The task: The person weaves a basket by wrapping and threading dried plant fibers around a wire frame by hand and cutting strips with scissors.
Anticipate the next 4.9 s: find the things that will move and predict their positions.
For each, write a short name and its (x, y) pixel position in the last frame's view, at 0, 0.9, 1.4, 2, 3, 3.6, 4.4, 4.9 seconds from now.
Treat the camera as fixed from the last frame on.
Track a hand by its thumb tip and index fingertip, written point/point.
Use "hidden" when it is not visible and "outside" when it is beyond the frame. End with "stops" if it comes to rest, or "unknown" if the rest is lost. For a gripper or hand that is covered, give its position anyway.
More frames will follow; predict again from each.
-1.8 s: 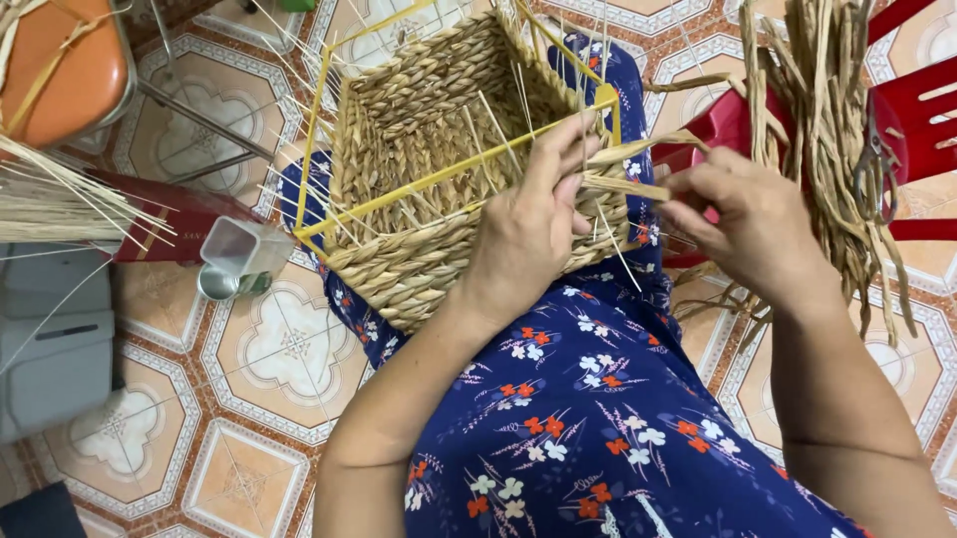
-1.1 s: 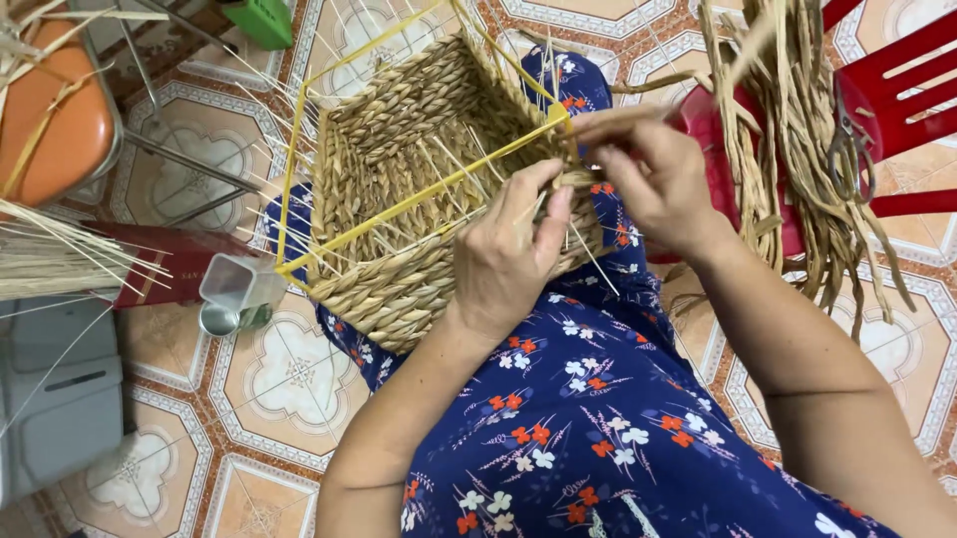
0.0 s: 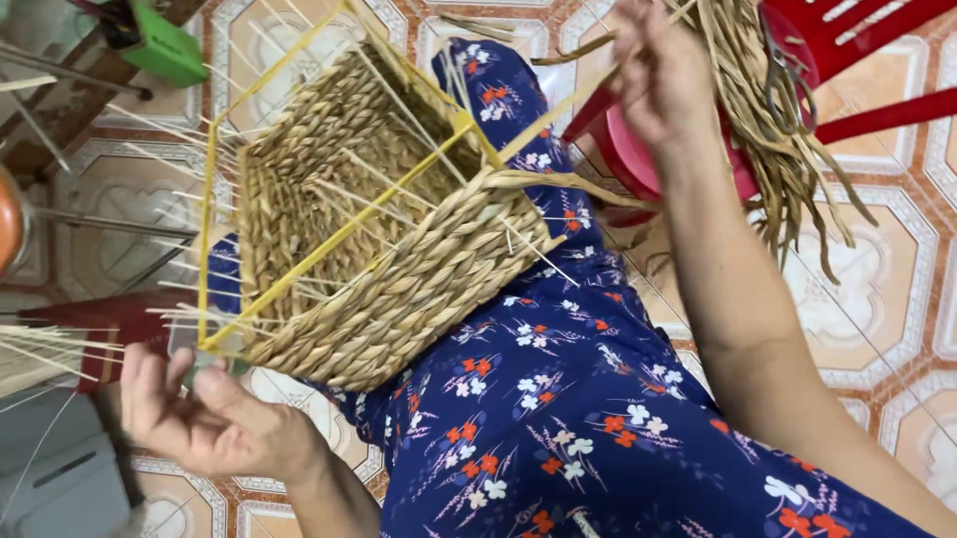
woven basket with yellow wire frame: (381, 217) (367, 237) (326, 275) (318, 248) (302, 252) (257, 276) (304, 248) (311, 249)
metal scissors: (783, 67) (778, 68) (824, 128) (501, 225) (436, 232) (457, 233) (466, 234) (472, 252)
left hand: (192, 371)/(157, 368) (256, 352)/(206, 344) (300, 327)/(275, 317) (355, 231)/(342, 233) (359, 233)/(341, 236) (237, 300)/(219, 291) (321, 270)/(305, 273) (279, 256)/(277, 265)
right hand: (662, 14)/(627, 22) (788, 108)/(807, 81) (844, 84)/(841, 100) (562, 247)/(524, 185) (518, 232)/(458, 190) (530, 238)/(477, 183) (537, 240)/(489, 195) (529, 239)/(498, 205)

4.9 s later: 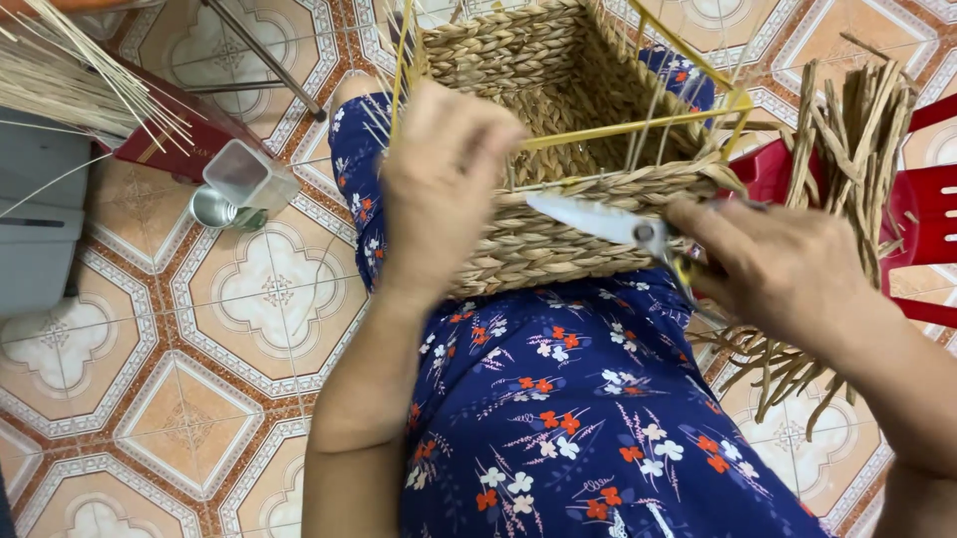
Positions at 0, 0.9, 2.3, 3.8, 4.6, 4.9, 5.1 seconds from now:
woven basket with yellow wire frame: (561, 142) (562, 143) (552, 127) (549, 140) (533, 140) (554, 125) (553, 134)
metal scissors: (648, 235) (691, 190) (588, 296) (602, 260) (574, 216) (600, 248) (685, 273)
left hand: (520, 131)/(512, 137) (675, 157)/(667, 143) (478, 229)/(499, 181) (535, 187)/(567, 132) (560, 141)/(575, 127) (592, 148)/(594, 141) (602, 146)/(606, 142)
right hand: (688, 254)/(686, 208) (727, 231)/(724, 169) (595, 282)/(596, 245) (626, 256)/(606, 235) (599, 220)/(591, 196) (625, 250)/(614, 225) (656, 286)/(683, 259)

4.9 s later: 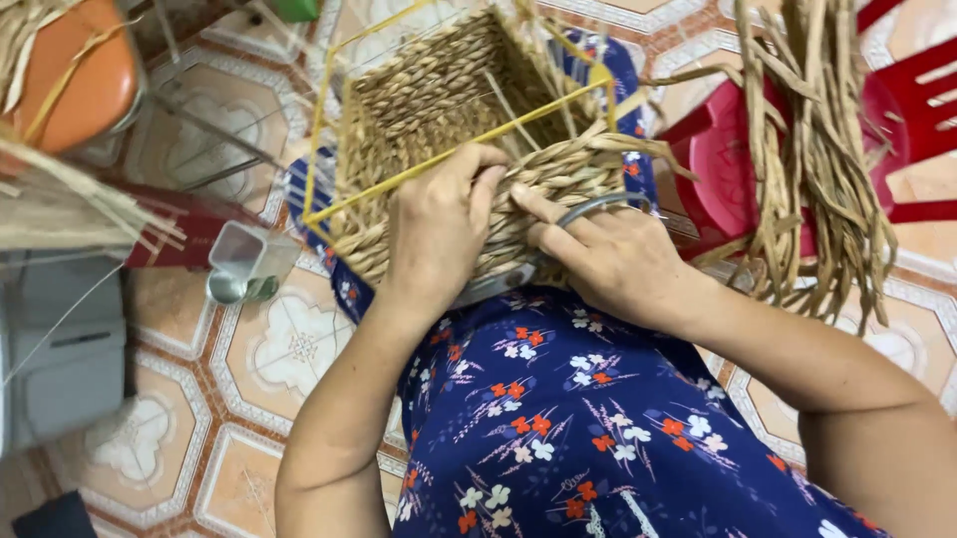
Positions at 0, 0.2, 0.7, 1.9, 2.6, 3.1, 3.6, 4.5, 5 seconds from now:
woven basket with yellow wire frame: (471, 149) (471, 158) (474, 171) (491, 171) (484, 168) (505, 174) (489, 169) (494, 170) (505, 165)
metal scissors: (538, 257) (629, 260) (673, 232) (852, 114) hidden hidden hidden (843, 165) (924, 164)
left hand: (497, 168)/(497, 161) (504, 165)/(504, 161) (365, 237)/(359, 219) (404, 280)/(345, 245) (363, 284)/(301, 246) (641, 311)/(664, 282) (622, 299)/(640, 277) (616, 294)/(630, 276) (647, 299)/(671, 272)
right hand: (565, 251)/(544, 232) (608, 278)/(620, 248) (642, 226)/(661, 205) (850, 132)/(879, 118) unknown

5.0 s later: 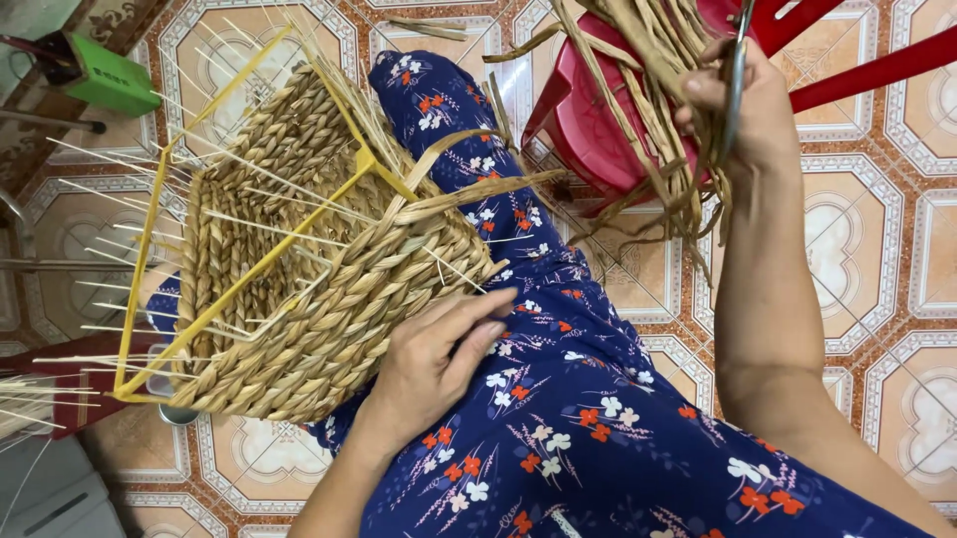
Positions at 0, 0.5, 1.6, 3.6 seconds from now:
woven basket with yellow wire frame: (321, 247) (339, 233) stops
metal scissors: (736, 67) (685, 109) (838, 109) hidden
dried plant fiber strip: (691, 75) (414, 115) (837, 93) hidden
left hand: (495, 326)/(506, 292) (456, 91)/(471, 66) unknown
right hand: (691, 76)/(708, 57) (618, 134)/(646, 68) (830, 104)/(811, 90) unknown

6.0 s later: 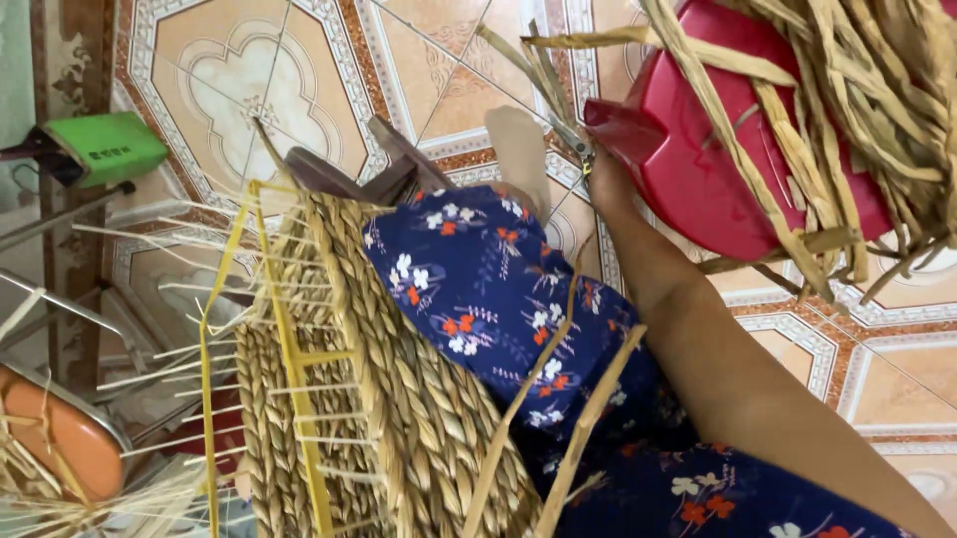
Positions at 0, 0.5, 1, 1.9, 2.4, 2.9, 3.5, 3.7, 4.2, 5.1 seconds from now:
woven basket with yellow wire frame: hidden hidden (316, 520) outside stops
metal scissors: (573, 145) (584, 136) (710, 193) hidden hidden hidden hidden hidden outside (943, 284)
dried plant fiber strip: (535, 75) (547, 45) (494, 73) hidden hidden outside outside outside outside outside
right hand: (598, 150)/(593, 125) (601, 170)/(610, 138) (658, 229)/(692, 191) unknown

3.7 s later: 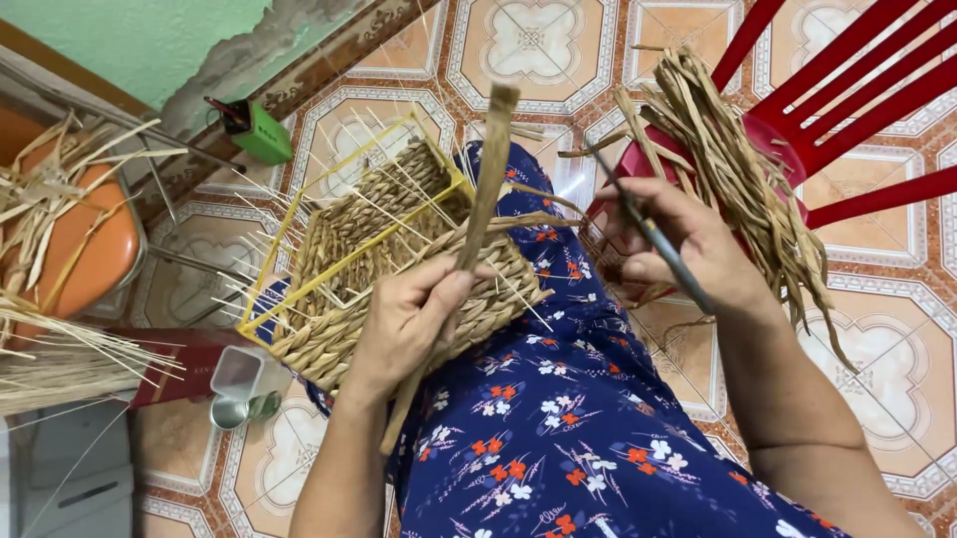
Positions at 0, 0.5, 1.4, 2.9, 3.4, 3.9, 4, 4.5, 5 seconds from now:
metal scissors: (643, 224) (610, 225) (717, 163) (584, 213) stops
dried plant fiber strip: (461, 269) (468, 320) (453, 265) (368, 328) (368, 330) (382, 327) (389, 324) (380, 319) (412, 310)
left hand: (463, 274)/(489, 270) (477, 318)/(495, 315) (446, 293)/(461, 280) (363, 341)/(339, 344) (365, 335)/(347, 335) (377, 333)/(365, 330) (381, 336)/(367, 331) (376, 321)/(366, 313) (403, 335)/(388, 334)
right hand: (629, 264)/(615, 190) (616, 282)/(597, 219) (700, 192)/(726, 172) (390, 315)/(386, 305) (383, 317)/(376, 309) (388, 311)/(392, 302) (391, 304)/(394, 298) (391, 316)/(383, 296) (408, 265)/(407, 266)

